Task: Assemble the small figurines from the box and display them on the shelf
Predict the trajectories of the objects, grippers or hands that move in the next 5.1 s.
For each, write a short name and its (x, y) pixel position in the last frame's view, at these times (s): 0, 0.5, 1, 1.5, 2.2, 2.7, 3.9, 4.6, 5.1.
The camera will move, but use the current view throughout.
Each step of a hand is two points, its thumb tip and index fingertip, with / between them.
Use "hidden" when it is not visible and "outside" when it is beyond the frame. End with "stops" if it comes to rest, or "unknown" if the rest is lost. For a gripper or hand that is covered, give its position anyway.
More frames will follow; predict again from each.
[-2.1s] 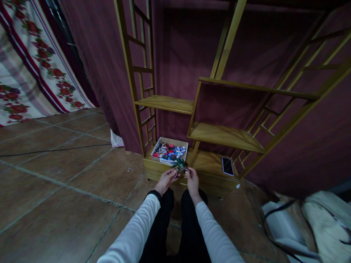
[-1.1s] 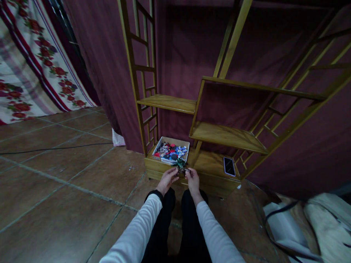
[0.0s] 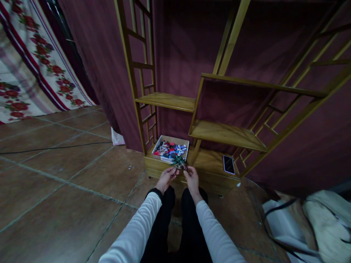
green figurine: (179, 161) (181, 163) (181, 163) (179, 161) (182, 162) (183, 163) (185, 166) (183, 163) (181, 162)

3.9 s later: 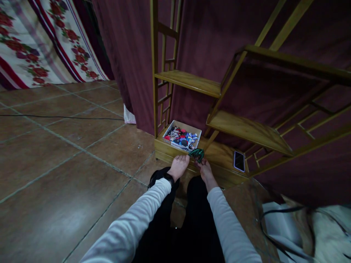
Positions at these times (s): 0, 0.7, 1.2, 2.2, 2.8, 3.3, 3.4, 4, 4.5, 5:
green figurine: (197, 154) (195, 151) (193, 150) (192, 149) (191, 149) (191, 149) (192, 149) (196, 151) (198, 155) (194, 152)

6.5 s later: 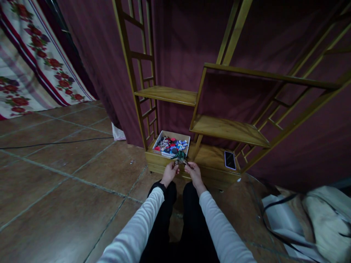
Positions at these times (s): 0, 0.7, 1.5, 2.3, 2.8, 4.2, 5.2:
green figurine: (180, 157) (183, 158) (186, 158) (181, 155) (182, 156) (186, 160) (191, 165)
left hand: (180, 165)/(178, 166) (181, 167)/(182, 170) (184, 168)/(186, 171) (181, 165)/(179, 166) (182, 166)/(178, 165) (185, 169)/(182, 169) (181, 174)/(184, 165)

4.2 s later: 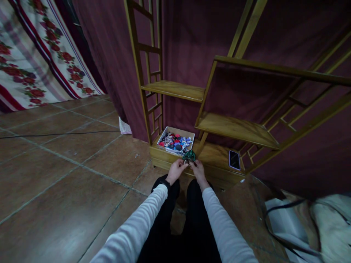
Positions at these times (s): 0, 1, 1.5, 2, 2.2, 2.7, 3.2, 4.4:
green figurine: (189, 156) (194, 162) (195, 164) (193, 161) (190, 158) (186, 155) stops

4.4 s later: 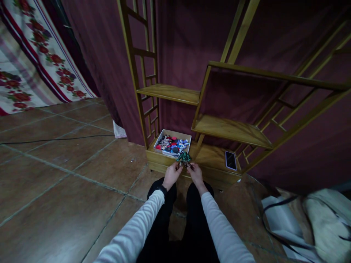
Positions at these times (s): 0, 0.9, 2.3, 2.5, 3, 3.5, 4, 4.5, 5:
green figurine: (184, 158) (192, 163) (184, 159) stops

